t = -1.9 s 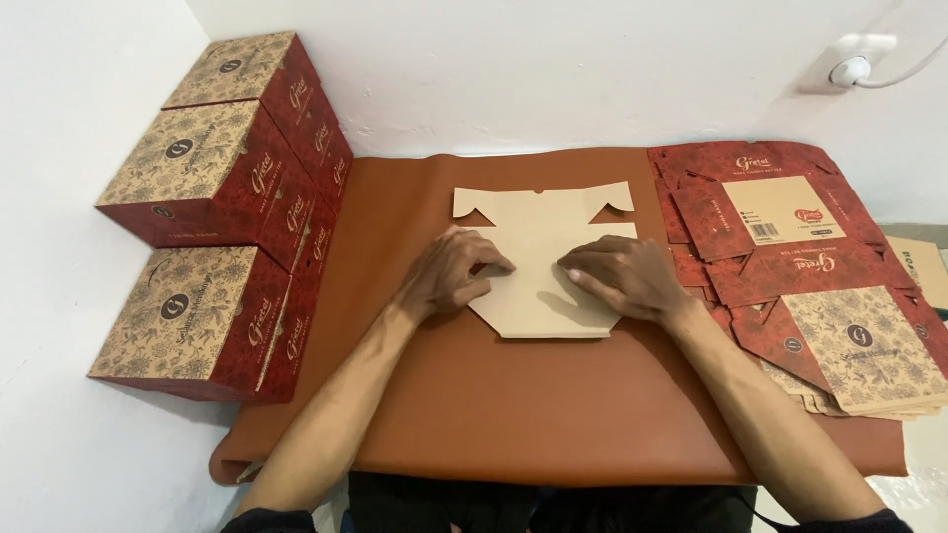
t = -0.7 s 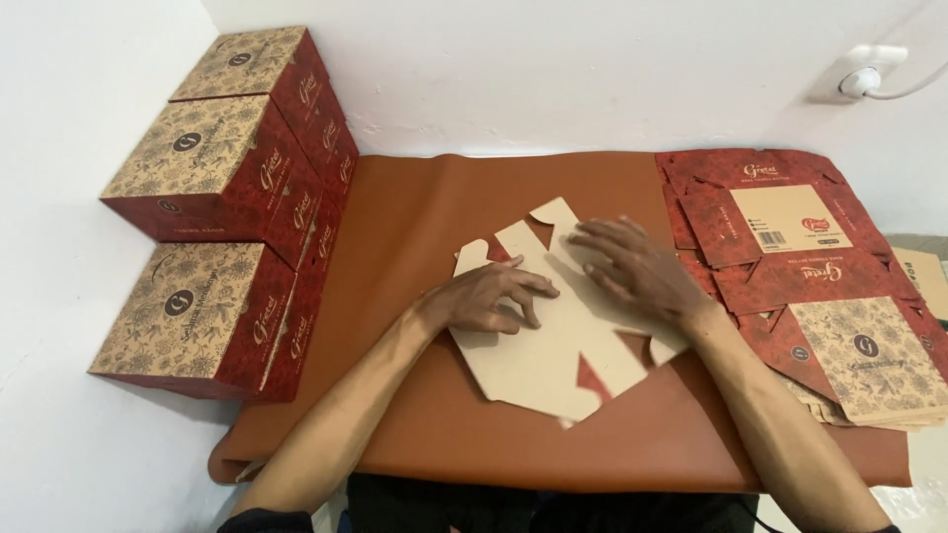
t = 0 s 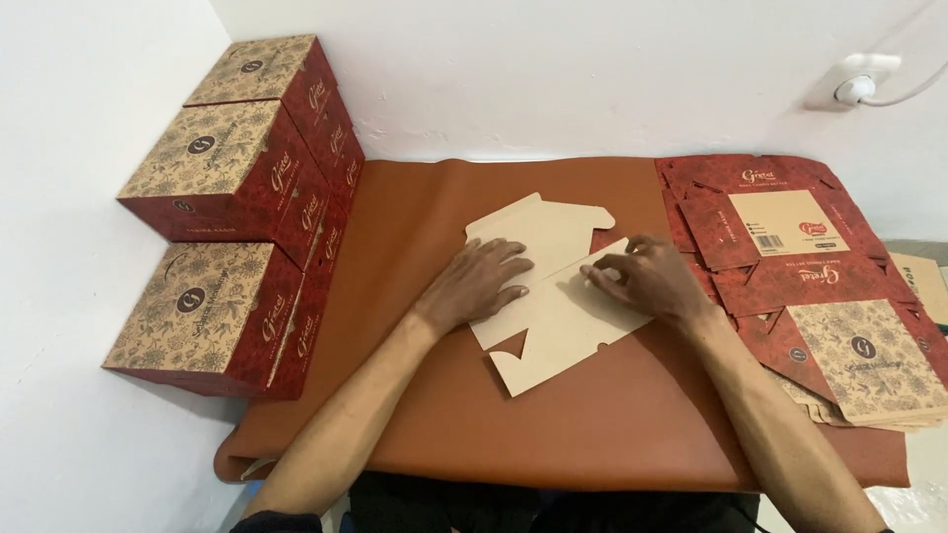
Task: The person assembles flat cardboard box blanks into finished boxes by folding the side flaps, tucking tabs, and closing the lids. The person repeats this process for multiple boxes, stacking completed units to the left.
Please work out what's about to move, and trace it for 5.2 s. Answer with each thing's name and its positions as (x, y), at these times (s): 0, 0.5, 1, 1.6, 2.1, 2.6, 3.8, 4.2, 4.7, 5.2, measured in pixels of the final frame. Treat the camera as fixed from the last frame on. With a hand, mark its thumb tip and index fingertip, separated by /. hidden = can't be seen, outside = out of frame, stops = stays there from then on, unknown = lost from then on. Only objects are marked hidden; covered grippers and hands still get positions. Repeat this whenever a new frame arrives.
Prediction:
red and tan cardboard box blank: (551, 292) (546, 284) (544, 273) stops
left hand: (524, 290)/(532, 268) (504, 275)/(545, 257) (508, 254)/(525, 225) (535, 322)/(541, 270) (545, 329)/(549, 274) (546, 329)/(552, 273) (476, 220)/(477, 212) (461, 213)/(466, 204) (517, 272)/(516, 241) (517, 274)/(525, 242)
right hand: (590, 273)/(597, 271) (576, 296)/(560, 256) (588, 266)/(583, 230) (623, 234)/(623, 218) (616, 237)/(622, 237) (638, 224)/(614, 198) (572, 275)/(571, 260) (572, 274)/(568, 261) (574, 272)/(569, 260) (565, 283)/(555, 269)

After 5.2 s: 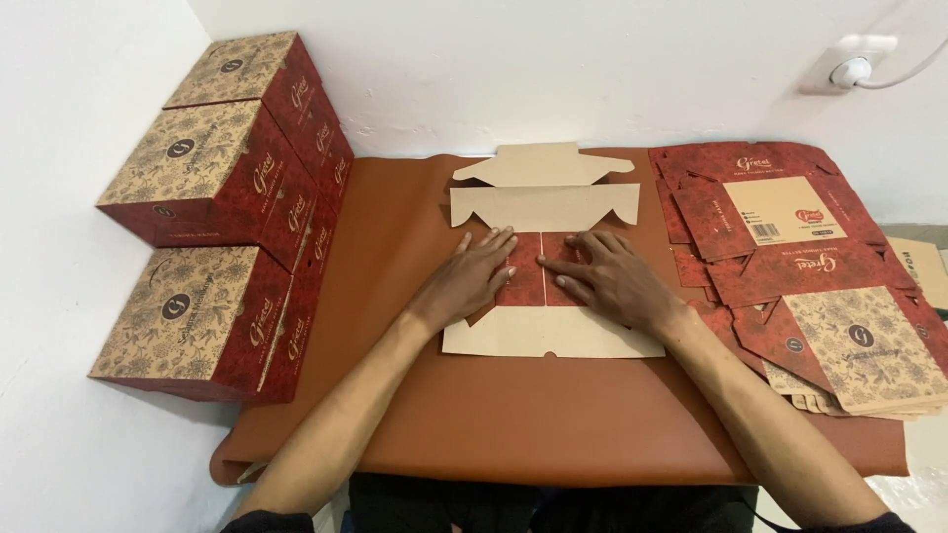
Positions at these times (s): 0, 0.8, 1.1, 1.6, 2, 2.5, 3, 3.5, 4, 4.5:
red and tan cardboard box blank: (542, 266) (529, 264) (516, 264) (525, 248) (574, 249) (581, 229) (572, 233) (567, 236) stops
left hand: (510, 272)/(518, 239) (480, 283)/(493, 213) (462, 261)/(477, 216) (450, 238)/(458, 188) (476, 258)/(484, 241) (482, 299)/(506, 273) (519, 270)/(515, 263) (524, 274)/(521, 266) (524, 272)/(519, 267) (528, 276)/(531, 261)
right hand: (558, 281)/(549, 266) (623, 217)/(640, 188) (647, 202)/(634, 197) (689, 193)/(688, 227) (640, 236)/(645, 227) (587, 256)/(584, 244) (571, 262)/(563, 254) (568, 264)/(557, 257) stops

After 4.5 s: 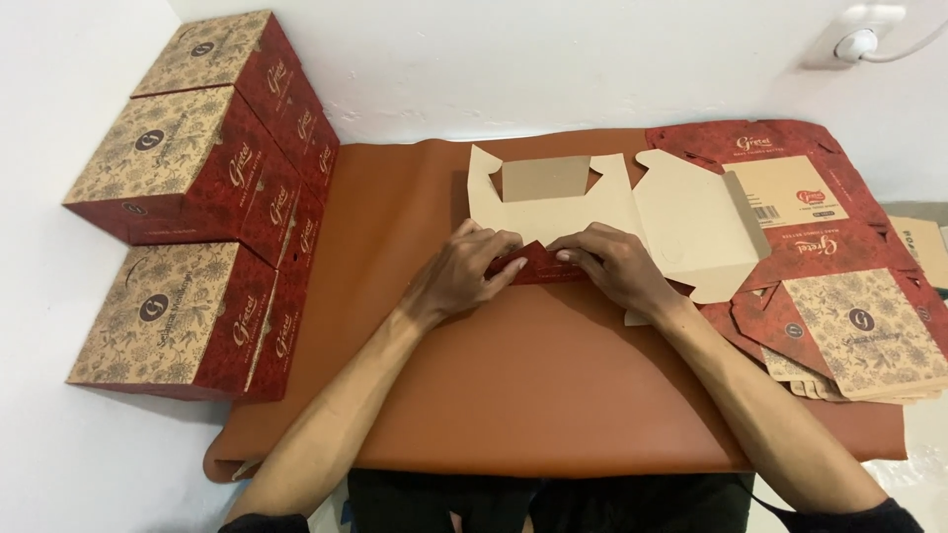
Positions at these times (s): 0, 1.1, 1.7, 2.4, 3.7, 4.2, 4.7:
red and tan cardboard box blank: (555, 221) (559, 221) (556, 223) (550, 222) (528, 209) stops
left hand: (520, 263)/(523, 248) (526, 265)/(523, 254) (533, 275)/(527, 255) (542, 280)/(539, 244) (515, 262)/(522, 229) (519, 262)/(524, 231) (528, 270)/(535, 240)
right hand: (561, 254)/(553, 246) (553, 257)/(549, 248) (554, 263)/(548, 255) (556, 267)/(544, 253) (574, 245)/(585, 238) (576, 245)/(584, 236) (563, 260)/(567, 257)

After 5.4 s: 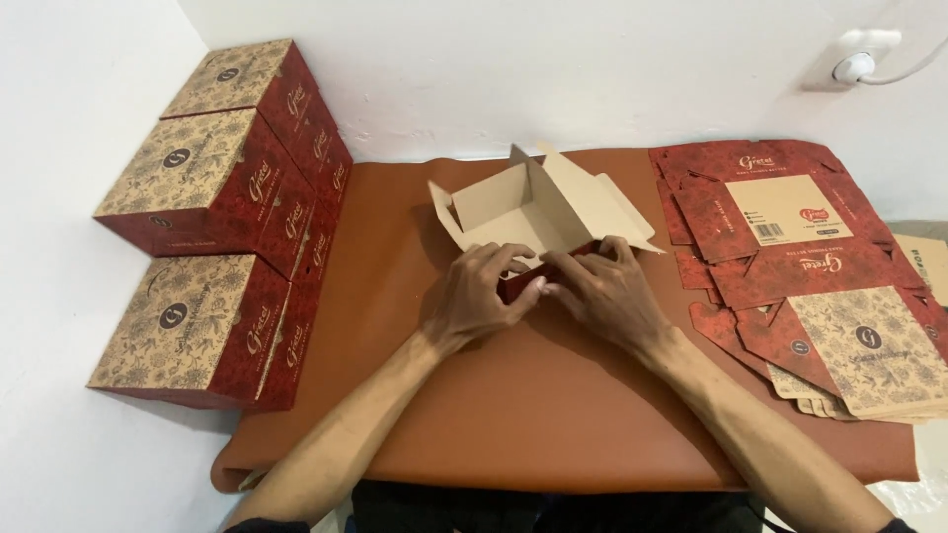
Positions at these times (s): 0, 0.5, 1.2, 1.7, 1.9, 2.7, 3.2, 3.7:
red and tan cardboard box blank: (511, 231) (538, 239) (538, 234) (543, 234) (543, 235) (559, 221) (550, 225) (541, 229)
left hand: (542, 282)/(534, 259) (463, 238)/(492, 220) (506, 271)/(503, 254) (514, 276)/(526, 251) (517, 276)/(532, 250) (487, 262)/(525, 253) (514, 278)/(508, 269) (515, 265)/(516, 256)
right hand: (546, 282)/(546, 256) (627, 228)/(618, 210) (545, 303)/(564, 286) (576, 269)/(590, 261) (577, 270)/(590, 261) (584, 257)/(588, 247) (580, 266)/(588, 248) (567, 270)/(579, 257)

